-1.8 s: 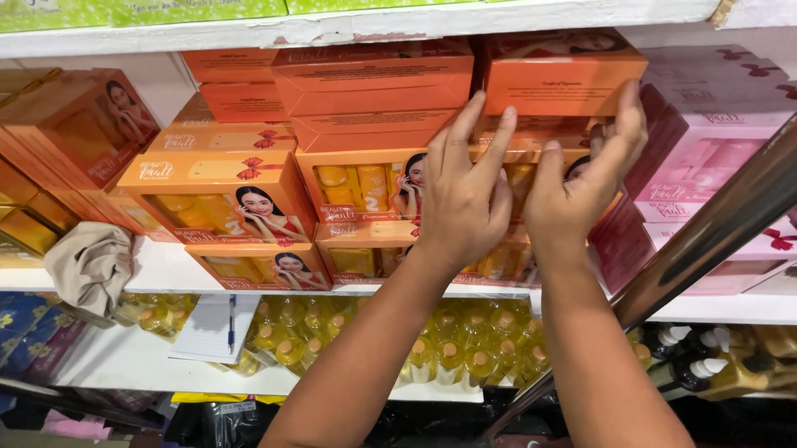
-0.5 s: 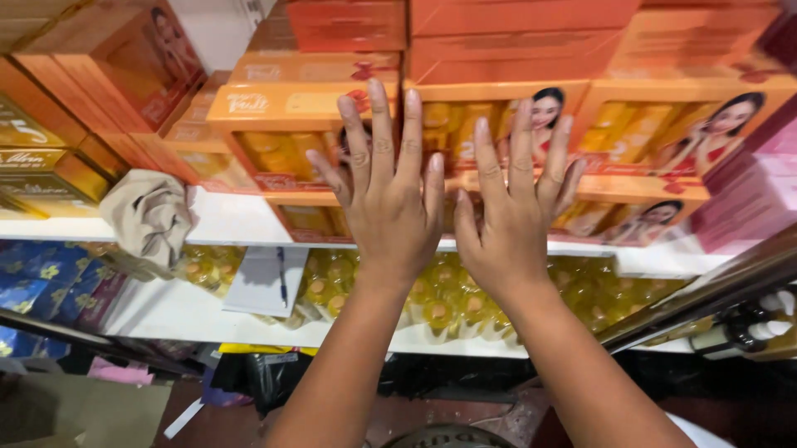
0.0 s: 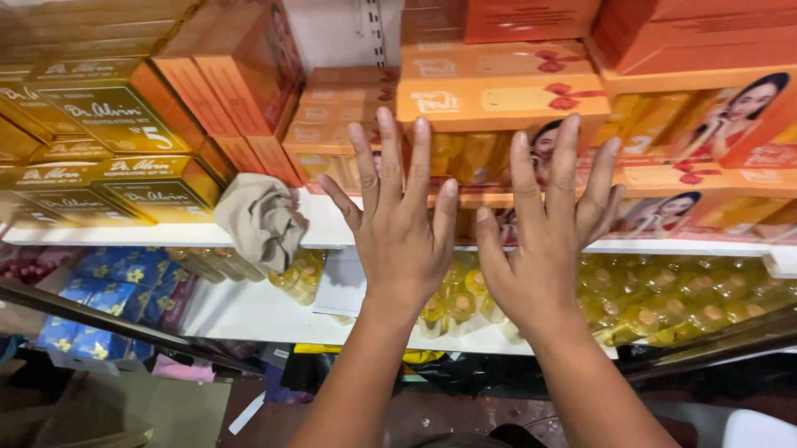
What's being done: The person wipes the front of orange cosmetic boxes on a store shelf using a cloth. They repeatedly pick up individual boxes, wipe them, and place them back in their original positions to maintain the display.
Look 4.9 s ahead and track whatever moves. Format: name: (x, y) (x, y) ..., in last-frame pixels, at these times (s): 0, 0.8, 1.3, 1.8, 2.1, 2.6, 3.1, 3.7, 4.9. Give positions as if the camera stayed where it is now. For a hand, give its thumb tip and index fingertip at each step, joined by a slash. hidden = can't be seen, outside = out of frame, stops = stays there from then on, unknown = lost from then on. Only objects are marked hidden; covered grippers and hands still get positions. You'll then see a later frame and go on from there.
orange Beauty Vault box: (334, 164) (334, 164) (334, 164) (334, 164) (329, 141) (328, 162) (304, 159) (325, 162) (515, 36)
left hand: (450, 181)/(420, 122) (391, 174)/(346, 109) (352, 167)/(301, 100) (332, 159)/(310, 97) (322, 160)/(307, 103) (300, 170)/(303, 132) (266, 164)/(268, 104) (246, 134)/(264, 99) (419, 79)/(397, 14)
right hand: (483, 213)/(513, 139) (440, 201)/(454, 128) (371, 203)/(368, 144) (332, 181)/(337, 128) (330, 176)/(340, 128) (328, 176)/(330, 121) (282, 175)/(312, 132) (286, 161)/(317, 102) (558, 55)/outside

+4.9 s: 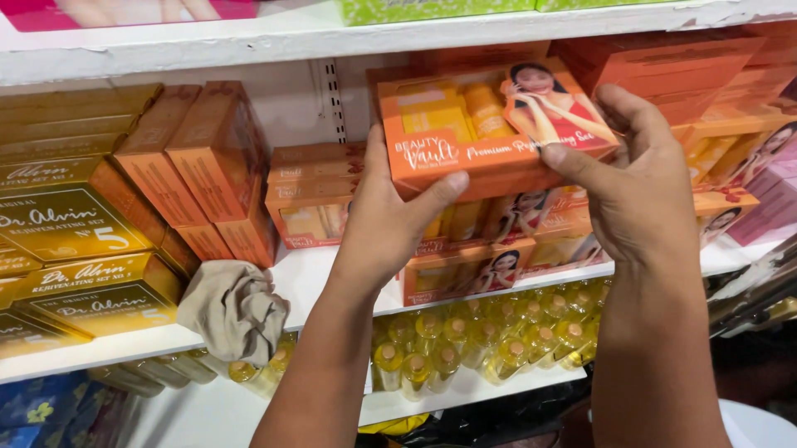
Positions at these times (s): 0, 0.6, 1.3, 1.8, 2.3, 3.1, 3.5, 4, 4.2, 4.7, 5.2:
orange Beauty Vault box: (494, 127) (489, 131) (489, 154) stops
orange Beauty Vault box: (314, 214) (314, 214) (314, 214) (314, 214) (314, 214) (314, 214) (332, 215) (330, 216) (329, 218) (322, 217) (295, 235)
left hand: (462, 176)/(418, 121) (479, 162)/(388, 118) (467, 173)/(410, 110) (355, 200)/(309, 140) (300, 234)/(248, 181) (303, 226)/(288, 187) (309, 233)/(287, 195) (313, 243)/(285, 201) (311, 245)/(287, 206) (270, 236)/(262, 218) (244, 258)/(215, 229)
right hand: (555, 147)/(593, 92) (550, 152)/(596, 104) (478, 201)/(526, 133) (376, 246)/(400, 182) (308, 247)/(305, 195) (333, 241)/(336, 187) (331, 246)/(334, 194) (322, 252)/(331, 200) (323, 250)/(330, 197) (310, 231)/(305, 194) (285, 251)/(270, 206)

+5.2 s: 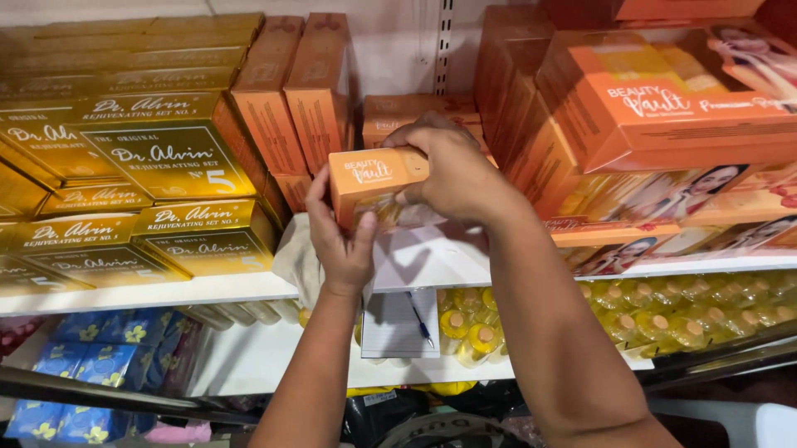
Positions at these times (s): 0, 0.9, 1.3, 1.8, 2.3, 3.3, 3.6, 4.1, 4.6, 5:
orange Beauty Vault box: (398, 187) (457, 153) (576, 110) (739, 39) (735, 33) (709, 74) stops
orange Beauty Vault box: (389, 132) (389, 132) (389, 132) (389, 132) (389, 132) (389, 132) (389, 132) (389, 132) (389, 132) (425, 155)
left hand: (365, 206)/(331, 171) (335, 144)/(371, 138) (420, 112)/(457, 98) (778, 87)/(674, 9) outside/(680, 27) (650, 116)/(622, 32) (526, 161)/(497, 93) (424, 207)/(390, 148) (418, 190)/(399, 130) (412, 186)/(404, 132)
right hand: (404, 203)/(391, 149) (494, 235)/(580, 121) (690, 182)/outside outside outside (641, 161)/(703, 91) (547, 210)/(552, 160) (438, 227)/(433, 185) (436, 198)/(439, 149) (437, 199)/(441, 145)

